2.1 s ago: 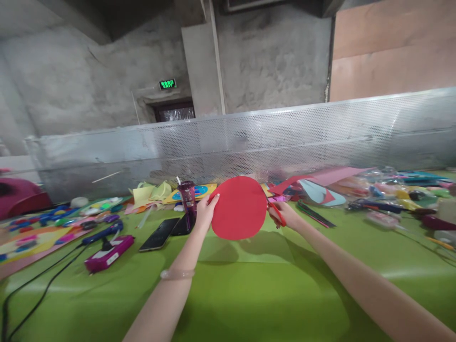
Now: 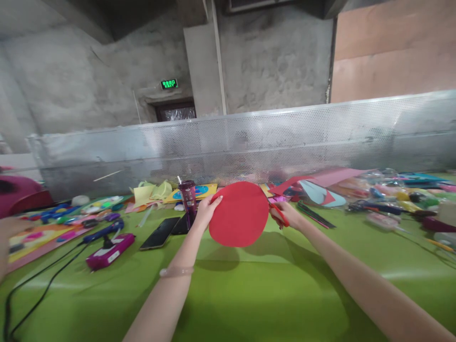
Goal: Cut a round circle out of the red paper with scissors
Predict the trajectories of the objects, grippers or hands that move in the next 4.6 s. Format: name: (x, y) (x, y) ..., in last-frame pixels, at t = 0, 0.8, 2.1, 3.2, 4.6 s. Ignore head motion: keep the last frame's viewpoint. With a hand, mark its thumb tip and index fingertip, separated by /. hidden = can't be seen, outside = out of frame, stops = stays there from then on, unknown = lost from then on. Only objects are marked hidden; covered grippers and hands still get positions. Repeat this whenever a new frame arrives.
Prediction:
red paper circle: (239, 215) (238, 218) (237, 224) (237, 224) (246, 212)
right hand: (268, 211)/(275, 216) (268, 213)/(274, 218) (269, 214)/(276, 218) (269, 216)/(274, 219) (266, 201)/(270, 206)

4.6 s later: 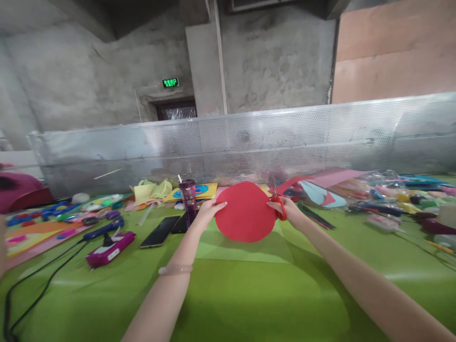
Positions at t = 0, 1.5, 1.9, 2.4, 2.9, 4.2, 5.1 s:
red paper circle: (246, 212) (241, 220) stops
red-handled scissors: (277, 201) (278, 210) stops
right hand: (267, 201)/(270, 206) (273, 215)/(277, 217) stops

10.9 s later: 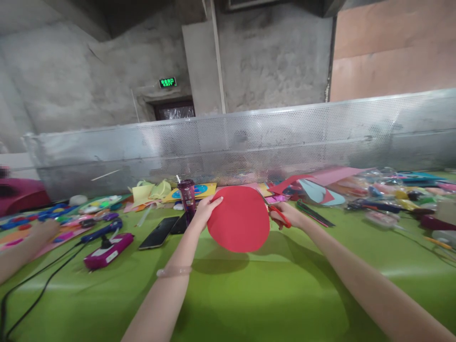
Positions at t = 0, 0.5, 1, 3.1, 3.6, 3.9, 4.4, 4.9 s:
red paper circle: (239, 219) (239, 218) (241, 218) (213, 212) (192, 169) (195, 165) (207, 130) (236, 207)
red-handled scissors: (274, 210) (274, 211) (274, 210) (279, 254) (257, 253) (244, 253) (221, 252) (281, 205)
light green paper sheet: (248, 256) (248, 256) (248, 256) (218, 281) (203, 292) (193, 300) (174, 314) (250, 242)
left hand: (224, 197)/(225, 195) (223, 198)/(224, 195) (224, 197)/(226, 194) (203, 201)/(203, 198) (173, 161)/(175, 156) (176, 157)/(177, 153) (179, 122)/(181, 115) (240, 196)/(242, 193)
right hand: (269, 215)/(273, 219) (269, 215)/(272, 219) (268, 214)/(270, 218) (268, 258)/(271, 262) unknown

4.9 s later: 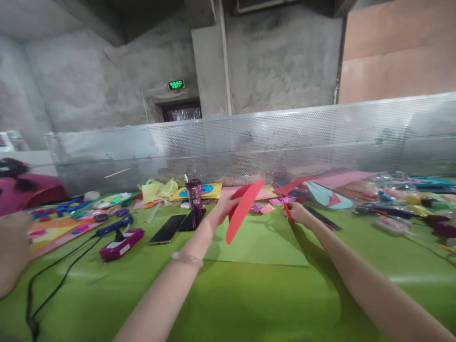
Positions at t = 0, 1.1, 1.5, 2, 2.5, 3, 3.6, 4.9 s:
left hand: (247, 196)/(249, 194) (232, 195)/(232, 192) stops

